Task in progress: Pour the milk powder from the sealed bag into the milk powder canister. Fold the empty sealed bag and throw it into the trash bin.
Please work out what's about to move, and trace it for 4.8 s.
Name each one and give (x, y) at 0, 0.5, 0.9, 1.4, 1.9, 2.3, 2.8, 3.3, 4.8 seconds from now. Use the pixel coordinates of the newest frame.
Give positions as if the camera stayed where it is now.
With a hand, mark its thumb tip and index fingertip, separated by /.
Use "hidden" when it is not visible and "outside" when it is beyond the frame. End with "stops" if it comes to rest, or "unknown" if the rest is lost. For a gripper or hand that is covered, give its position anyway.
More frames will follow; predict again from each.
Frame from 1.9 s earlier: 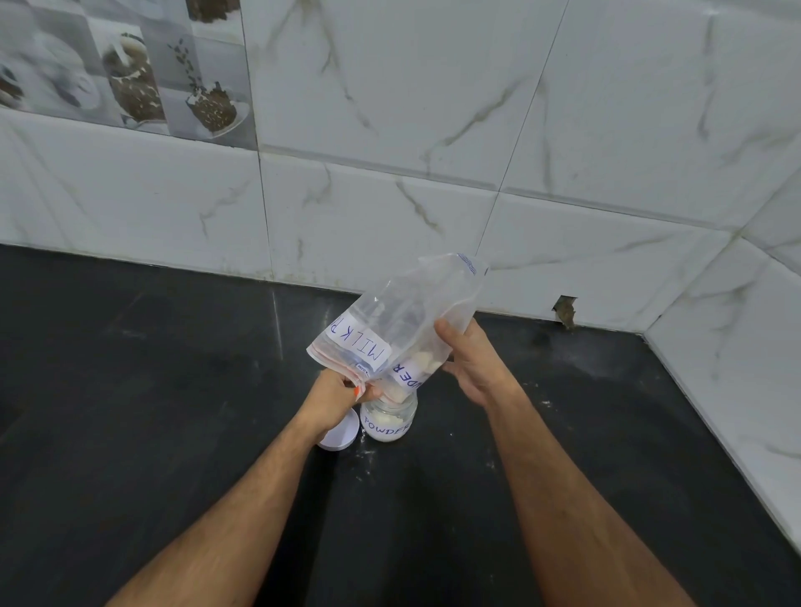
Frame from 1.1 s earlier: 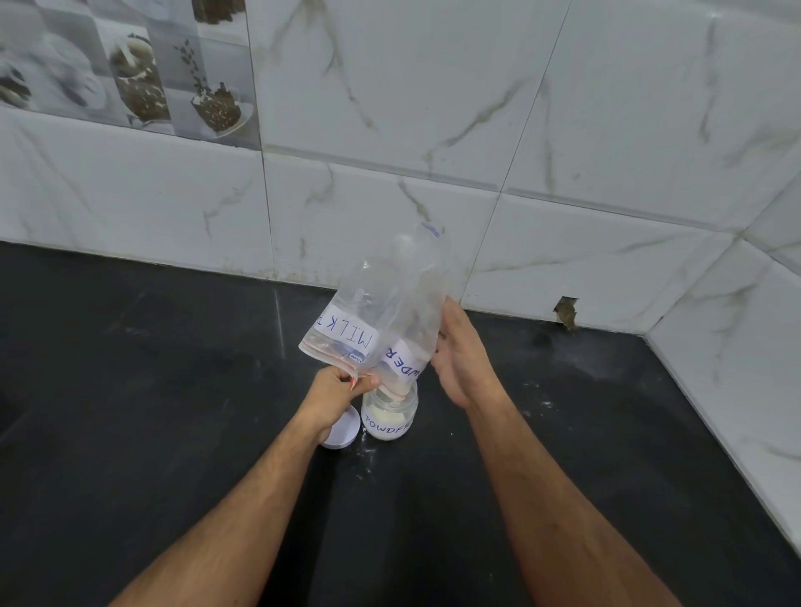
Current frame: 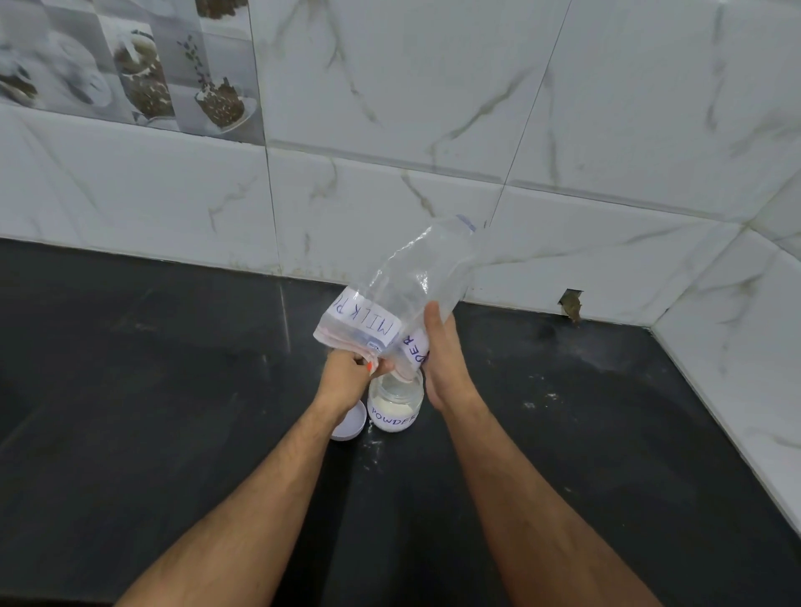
clear zip bag labeled milk powder: (403, 298) (412, 299) (413, 316) (430, 321) (482, 305) (502, 326) (553, 326) (598, 341) (602, 310)
left hand: (390, 364)/(388, 348) (398, 364)/(389, 361) (403, 363)/(394, 362) (403, 324)/(397, 335) (464, 276)/(455, 282) (454, 258)/(447, 263) (492, 249)/(471, 252) (536, 266)/(545, 279) (545, 303)/(538, 294)
right hand: (416, 296)/(410, 293) (407, 315)/(407, 308) (421, 326)/(444, 325) (463, 332)/(448, 330) (554, 290)/(525, 310) (571, 292)/(567, 295) (625, 271)/(628, 278) (685, 258)/(693, 266) (660, 307)/(654, 296)

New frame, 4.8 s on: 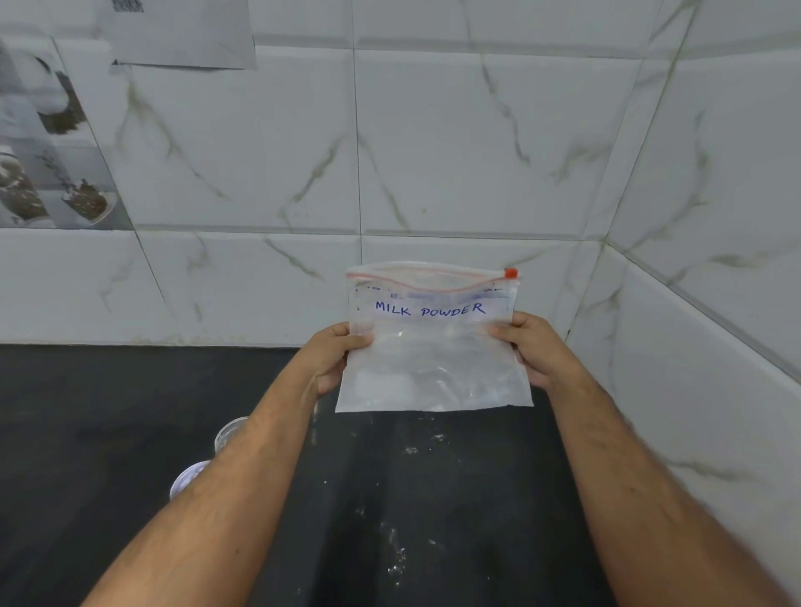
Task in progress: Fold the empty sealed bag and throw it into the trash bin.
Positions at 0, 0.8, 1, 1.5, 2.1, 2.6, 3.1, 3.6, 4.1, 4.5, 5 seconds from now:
clear zip bag labeled milk powder: (432, 343) (452, 424) (457, 462) outside outside outside outside outside outside stops
left hand: (371, 343)/(375, 334) (399, 405)/(403, 403) (407, 426)/(414, 424) outside outside outside outside outside outside outside outside
right hand: (487, 333)/(478, 323) (549, 366)/(481, 406) (516, 450)/(504, 460) outside outside outside outside outside outside outside outside

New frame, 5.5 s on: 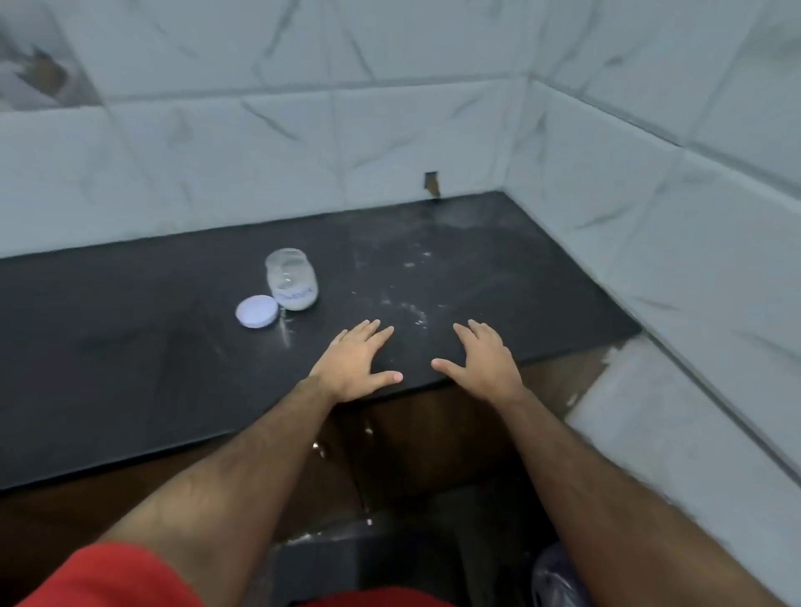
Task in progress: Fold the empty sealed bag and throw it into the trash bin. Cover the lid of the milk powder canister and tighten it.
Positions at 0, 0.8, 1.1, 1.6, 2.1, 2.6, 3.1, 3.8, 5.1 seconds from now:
clear labeled milk powder canister: (292, 279) (292, 279) (292, 279) (299, 276) (341, 270) (359, 260) (376, 225) (355, 214) (360, 203)
round white canister lid: (257, 312) (257, 312) (257, 312) (265, 314) (276, 312) (319, 239) (344, 208) (342, 192) (349, 184)
left hand: (401, 373)/(388, 324) (274, 327)/(248, 303) (273, 318)/(245, 297) (269, 315)/(244, 289) (282, 318)/(269, 288) (324, 218)/(310, 229) (348, 208)/(327, 200) (343, 170)/(356, 180) (354, 170)/(336, 173)
right hand: (434, 359)/(457, 323) (329, 313)/(336, 289) (303, 308)/(326, 266) (285, 299)/(309, 271) (324, 291)/(352, 265) (344, 279)/(367, 253) (365, 234)/(380, 218) (344, 239)/(362, 195) (346, 223)/(372, 182)

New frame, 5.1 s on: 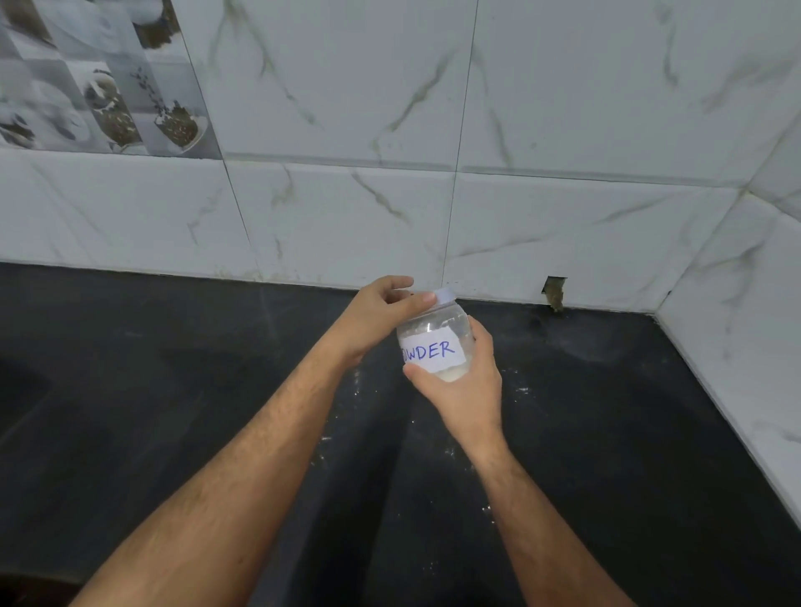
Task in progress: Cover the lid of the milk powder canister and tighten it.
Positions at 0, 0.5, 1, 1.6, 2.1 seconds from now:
clear labeled milk powder canister: (434, 340) (432, 351) (431, 350) (438, 347) (418, 403)
round white canister lid: (429, 300) (423, 304) (423, 304) (432, 308) (423, 369)
left hand: (436, 298)/(417, 284) (454, 290)/(426, 303) (442, 307)/(431, 293) (392, 300)/(431, 323) (399, 380)/(405, 371)
right hand: (405, 369)/(457, 315) (400, 379)/(460, 319) (395, 377)/(448, 322) (410, 382)/(459, 325) (423, 423)/(431, 389)

